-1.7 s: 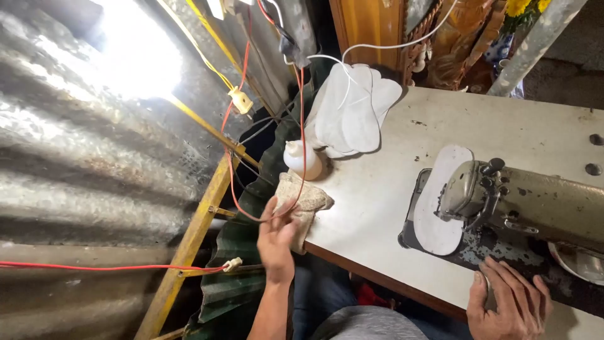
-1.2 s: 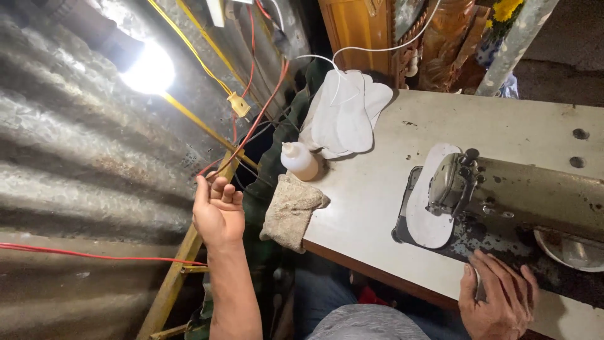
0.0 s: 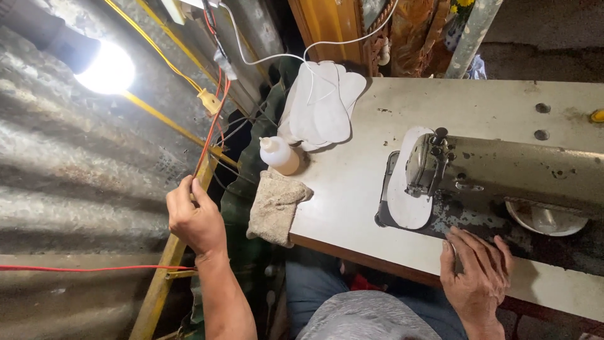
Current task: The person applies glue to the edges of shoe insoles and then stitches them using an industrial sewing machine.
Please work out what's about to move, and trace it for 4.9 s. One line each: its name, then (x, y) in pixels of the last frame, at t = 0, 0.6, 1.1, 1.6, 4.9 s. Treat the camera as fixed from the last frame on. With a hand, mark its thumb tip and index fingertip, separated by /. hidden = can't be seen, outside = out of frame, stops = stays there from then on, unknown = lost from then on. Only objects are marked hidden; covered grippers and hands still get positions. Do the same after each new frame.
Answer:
red electrical cable: (209, 140) (231, 158) stops
white shoe insole: (406, 178) (406, 178) (412, 187) stops
left hand: (193, 181)/(191, 178) (284, 203)/(278, 190) (413, 231)/(398, 190) (419, 234)/(401, 189) (398, 209)/(406, 183)

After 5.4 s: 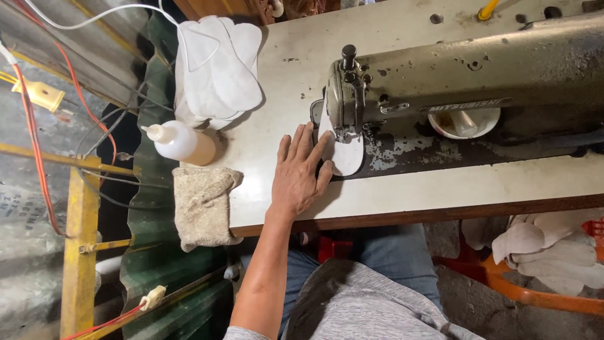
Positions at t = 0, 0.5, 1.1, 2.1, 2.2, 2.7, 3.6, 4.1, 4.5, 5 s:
white shoe insole: (338, 135) (340, 133) (341, 135) (337, 129) (337, 126) (336, 113) (339, 102) (339, 95) (338, 92) (338, 86)
left hand: (330, 164)/(329, 134) (332, 163)/(329, 134) (331, 163)/(328, 135) (326, 159)/(325, 136) (327, 159)/(324, 136) (328, 162)/(326, 141) (325, 160)/(325, 143) (326, 152)/(322, 143) (325, 149)/(320, 140) (325, 144)/(319, 136)

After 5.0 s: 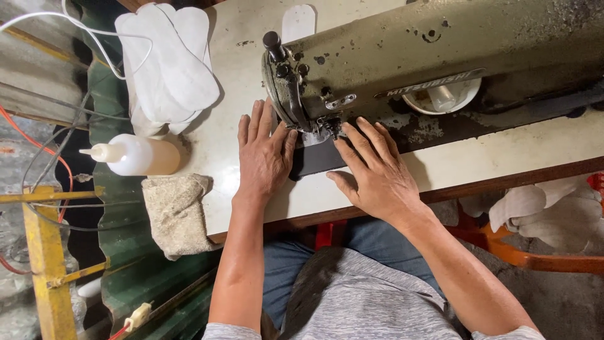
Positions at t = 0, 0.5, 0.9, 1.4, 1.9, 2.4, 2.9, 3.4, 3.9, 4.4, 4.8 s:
white shoe insole: (300, 64) (290, 62) (265, 64) (265, 54) (186, 59) stops
left hand: (296, 132)/(289, 123) (297, 130)/(288, 121) (273, 110)/(265, 104) (260, 102)/(247, 95) (239, 136)/(228, 121) (302, 154)/(310, 129) (315, 161)/(313, 137) (247, 194)/(243, 189) (182, 216)/(177, 217) (151, 196)/(100, 196) (158, 168)/(99, 169)
right hand: (327, 172)/(335, 142) (327, 173)/(335, 142) (328, 172)/(335, 141) (333, 172)/(339, 143) (330, 171)/(337, 144) (330, 171)/(336, 144) (331, 171)/(335, 144) (325, 173)/(326, 147) (312, 168)/(315, 142) (351, 150)/(346, 136) (351, 154)/(331, 143)

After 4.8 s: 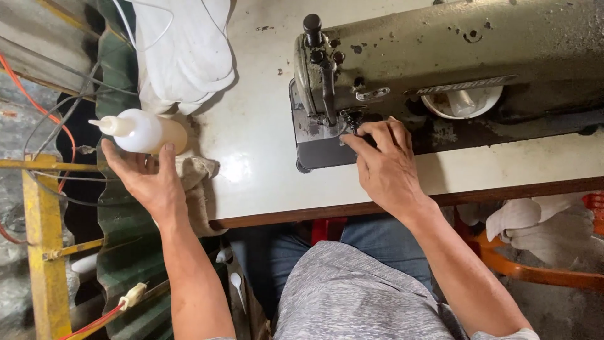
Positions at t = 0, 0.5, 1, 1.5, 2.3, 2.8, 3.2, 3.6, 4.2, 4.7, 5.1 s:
plastic squeeze bottle of amber liquid: (147, 132) (153, 133) (247, 187) (288, 157) (295, 153) (353, 189) (378, 148) (383, 143) (378, 150) (349, 203) outside
left hand: (167, 146)/(106, 141) (174, 139)/(129, 132) (264, 202)/(221, 167) (292, 177)/(288, 132) (308, 174)/(292, 130) (347, 181)/(353, 178) (359, 137)/(376, 142) (361, 136)/(379, 140) (359, 141)/(376, 144) (386, 249)/(356, 163) outside
right hand: (365, 149)/(346, 136) (358, 205)/(337, 215) (376, 180)/(372, 165) (410, 161)/(406, 154) (419, 161)/(412, 156) (415, 165)/(409, 161) (417, 166)/(415, 158) (421, 166)/(420, 155) (435, 168)/(424, 151) (428, 171)/(425, 153) (445, 178)/(441, 164)

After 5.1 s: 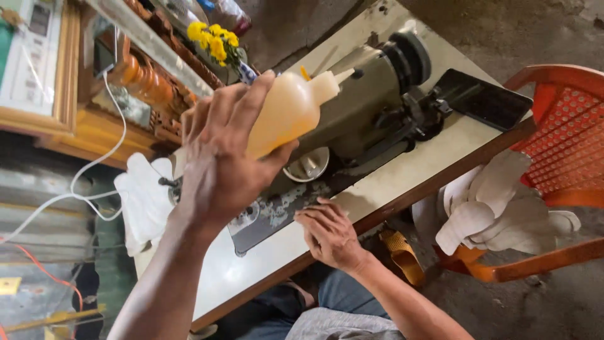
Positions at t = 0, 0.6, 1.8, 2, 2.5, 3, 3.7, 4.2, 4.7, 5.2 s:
plastic squeeze bottle of amber liquid: (281, 111) (321, 62) (326, 60) (325, 62) (134, 171) (110, 248) (134, 251) (118, 246) (122, 248) (159, 276)
left hand: (292, 145)/(265, 76) (316, 92)/(325, 20) (319, 88)/(333, 19) (324, 92)/(323, 20) (172, 190)/(97, 144) (138, 259)/(85, 226) (149, 264)/(114, 228) (138, 259)/(99, 223) (139, 260)/(106, 223) (184, 291)/(144, 254)

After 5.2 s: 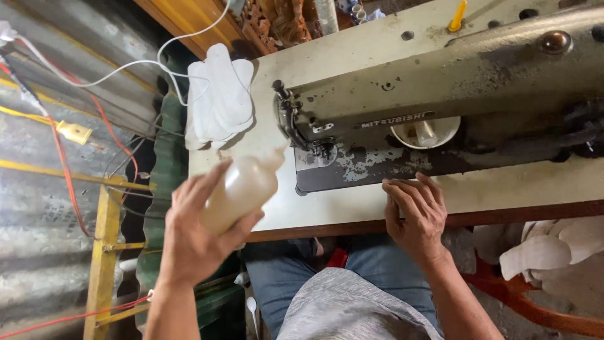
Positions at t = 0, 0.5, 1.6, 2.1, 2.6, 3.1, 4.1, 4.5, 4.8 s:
plastic squeeze bottle of amber liquid: (240, 191) (278, 192) (282, 184) (282, 184) (281, 197) (195, 181) (179, 161) stops
beige cloth rag: (205, 225) (205, 225) (205, 225) (205, 225) (205, 225) (205, 225) (199, 234) (202, 271) (216, 236)
left hand: (260, 216)/(230, 161) (293, 210)/(269, 166) (293, 195)/(275, 157) (292, 195)/(274, 158) (296, 217)/(268, 176) (207, 185)/(186, 174) (260, 259)/(249, 243) (206, 253)/(208, 256) (197, 195)/(180, 187)
right hand: (394, 194)/(384, 187) (396, 193)/(385, 186) (399, 195)/(387, 187) (398, 194)/(386, 187) (396, 192)/(385, 186) (381, 192)/(377, 186) (299, 253)/(281, 240) (258, 332)/(239, 297) (293, 307)/(285, 274)

